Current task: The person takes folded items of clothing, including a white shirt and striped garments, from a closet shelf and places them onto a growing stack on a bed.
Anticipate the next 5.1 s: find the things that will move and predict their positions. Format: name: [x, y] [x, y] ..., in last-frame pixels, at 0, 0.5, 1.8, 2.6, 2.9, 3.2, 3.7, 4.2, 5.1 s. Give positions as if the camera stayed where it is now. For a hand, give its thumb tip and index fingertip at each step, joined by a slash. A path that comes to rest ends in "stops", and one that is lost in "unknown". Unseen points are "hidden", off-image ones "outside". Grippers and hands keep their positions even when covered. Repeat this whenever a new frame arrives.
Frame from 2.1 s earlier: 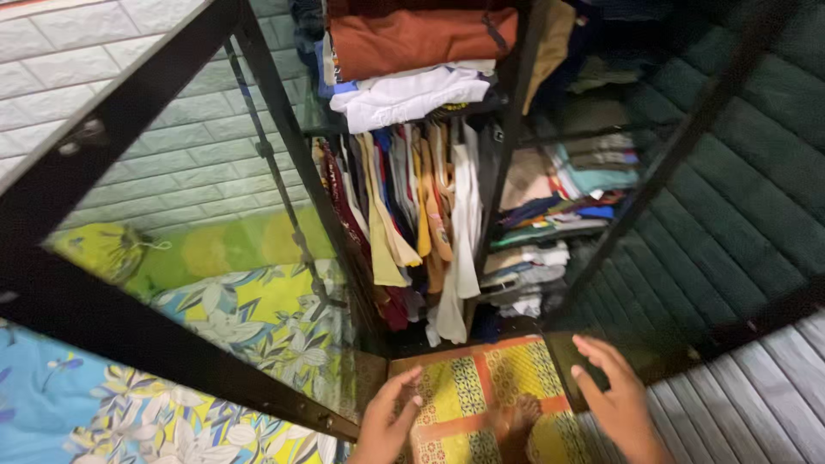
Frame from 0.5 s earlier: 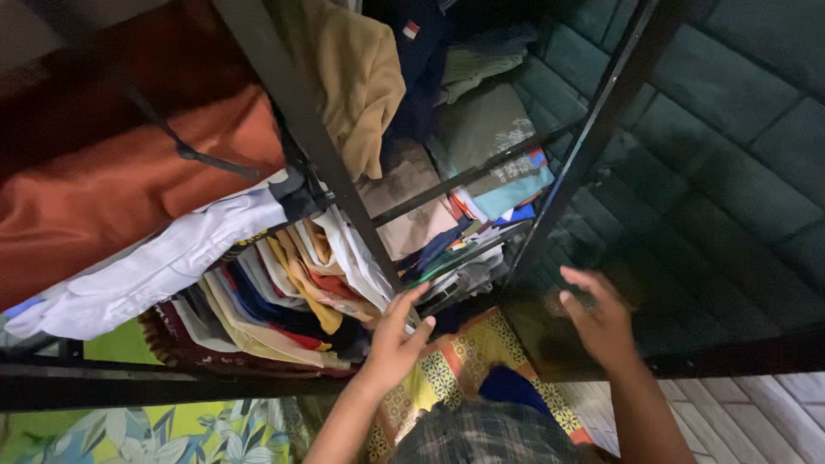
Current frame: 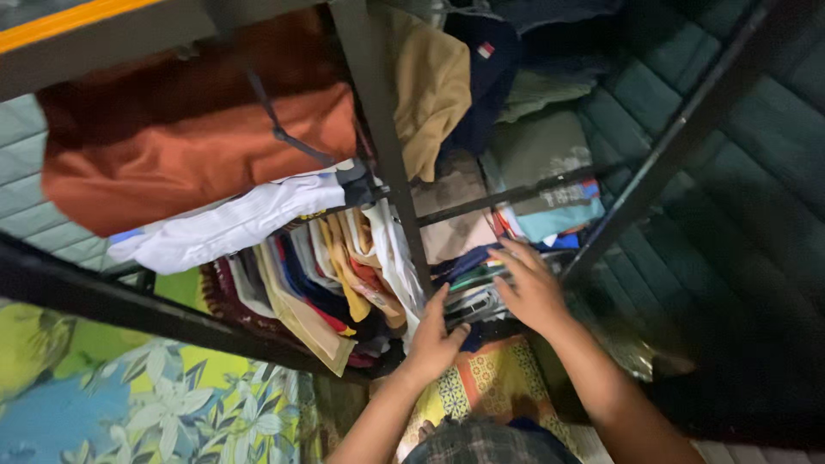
folded pale pink embroidered garment: [454, 214] [458, 221] [483, 255] [483, 268] [485, 252] [491, 249] [484, 247] [518, 264] [576, 387]
left hand: [464, 326]/[444, 285] [471, 316]/[448, 282] [455, 310]/[458, 311] [466, 316]/[463, 324] [471, 318]/[470, 321] [458, 311]/[462, 325] [442, 316]/[446, 321] [424, 305]/[464, 314] [487, 372]/[482, 345]
right hand: [498, 283]/[495, 253] [472, 247]/[470, 239] [496, 303]/[487, 284] [459, 238]/[458, 225] [453, 207]/[454, 201] [460, 233]/[456, 212] [507, 289]/[496, 287] [506, 303]/[490, 306] [546, 374]/[520, 340]

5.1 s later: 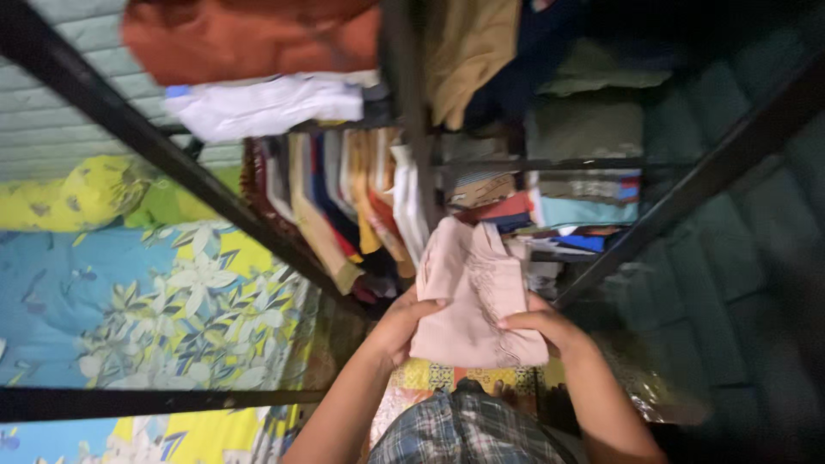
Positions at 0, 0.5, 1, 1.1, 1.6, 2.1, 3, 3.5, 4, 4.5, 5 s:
folded pale pink embroidered garment: [474, 296] [331, 392] [248, 432] [254, 430] [295, 423] [300, 456] outside outside outside [268, 449] [267, 458]
left hand: [443, 303]/[450, 282] [278, 408]/[298, 369] outside/[204, 421] outside/[204, 423] outside/[247, 420] outside outside outside outside outside/[219, 446] outside/[213, 454]
right hand: [506, 326]/[494, 292] [370, 397]/[363, 351] [278, 425]/[266, 376] [283, 417]/[269, 371] [326, 407]/[301, 374] [318, 445]/[292, 418] outside outside/[226, 463] outside/[238, 434] [293, 449]/[277, 398] [295, 455]/[284, 396]

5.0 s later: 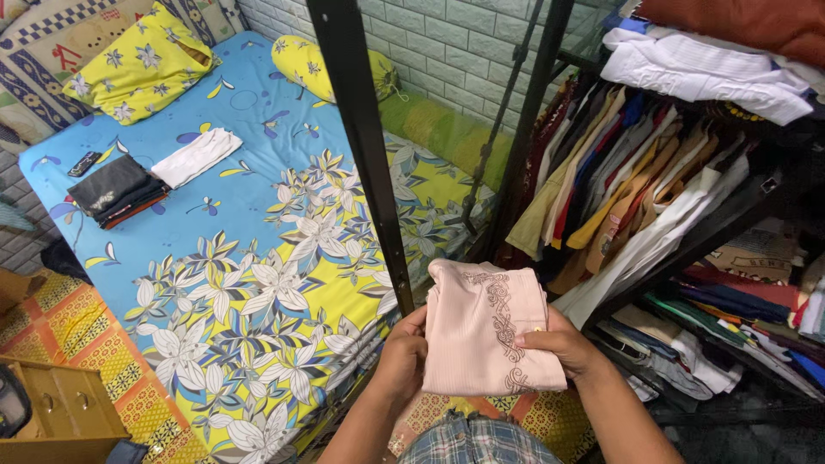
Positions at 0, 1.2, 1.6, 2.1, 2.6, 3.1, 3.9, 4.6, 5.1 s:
folded pale pink embroidered garment: [490, 330] [316, 375] [234, 429] outside outside outside outside outside outside
left hand: [430, 352]/[451, 300] [267, 432]/[261, 384] outside outside outside outside outside outside outside
right hand: [521, 342]/[504, 298] [329, 374]/[309, 345] [249, 410]/[227, 397] [158, 459]/[135, 450] outside outside outside outside outside

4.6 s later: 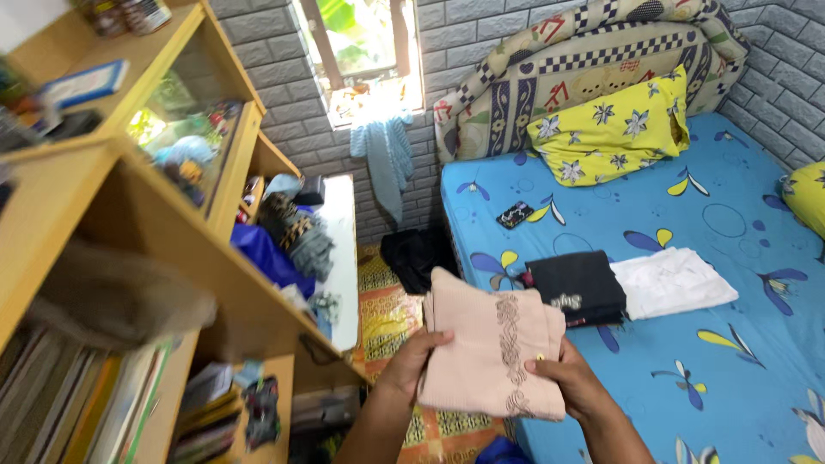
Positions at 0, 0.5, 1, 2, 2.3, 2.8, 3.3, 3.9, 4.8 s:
folded pale pink embroidered garment: [491, 351] [499, 268] [578, 290] [644, 283] [644, 283] [644, 283] [644, 283] hidden hidden
left hand: [449, 335]/[473, 327] [469, 246]/[480, 251] [563, 253]/[572, 270] [596, 272]/[600, 267] [569, 246]/[578, 244] [575, 265]/[594, 270] [596, 315]/[623, 326] outside unknown
right hand: [529, 364]/[522, 328] [531, 273]/[524, 257] [600, 301]/[611, 296] [635, 319]/[655, 342] [652, 318]/[674, 337] [638, 345]/[683, 362] outside outside unknown

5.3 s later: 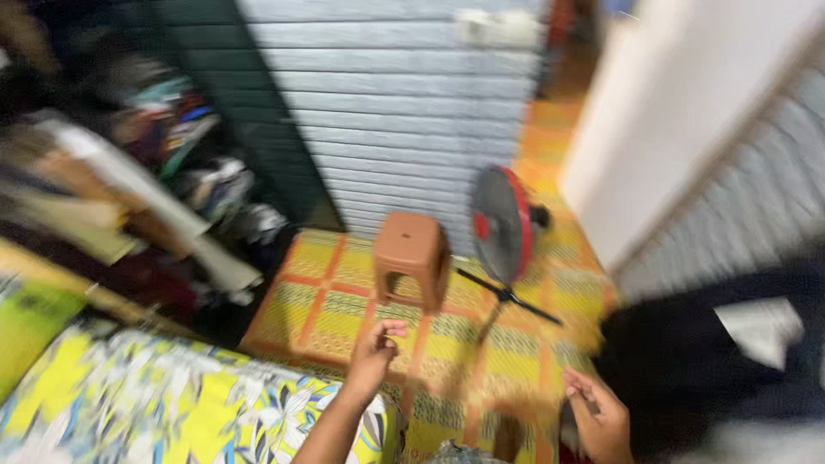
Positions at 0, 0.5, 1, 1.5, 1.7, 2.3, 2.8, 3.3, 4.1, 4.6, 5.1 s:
left hand: [394, 355]/[403, 328] [350, 353]/[348, 332] [277, 273]/[275, 266] [255, 230]/[251, 225] [200, 240]/[191, 235] [219, 214]/[203, 209] [148, 157]/[133, 151] [142, 149]/[128, 145] [163, 117]/[149, 113] [176, 147]/[160, 153] [200, 156]/[175, 161]
right hand: [570, 386]/[569, 366] [478, 300]/[473, 284] [448, 237]/[443, 220] [401, 189]/[393, 172] [384, 171]/[378, 156] [334, 160]/[323, 145] [272, 122]/[263, 98] [254, 125]/[249, 120] [187, 111]/[179, 109] [173, 142]/[167, 132] [166, 141]/[160, 138]

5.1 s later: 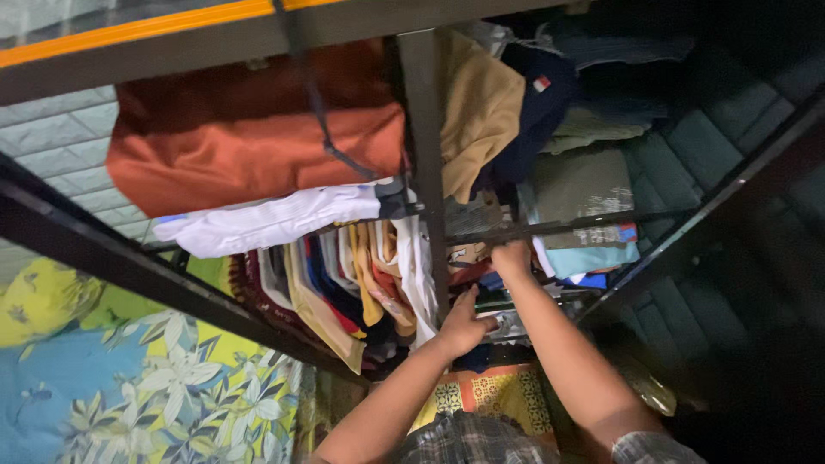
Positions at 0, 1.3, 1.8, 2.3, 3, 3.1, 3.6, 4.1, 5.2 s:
white and peach striped Benetton shirt: [474, 232] [473, 230] [499, 247] [489, 278] [492, 335] [497, 342] [504, 403] [476, 462] outside
left hand: [494, 322]/[470, 285] [495, 331]/[479, 283] [488, 338]/[481, 295] [456, 321]/[477, 325] [464, 313]/[488, 316] [468, 319]/[495, 323] [462, 363]/[493, 371] [441, 420]/[479, 423] outside
right hand: [494, 241]/[495, 226] [483, 227]/[482, 224] [518, 253]/[515, 244] [515, 294]/[506, 290] [556, 330]/[516, 342] [563, 333]/[526, 336] [547, 367]/[518, 360] [524, 434]/[506, 396] outside

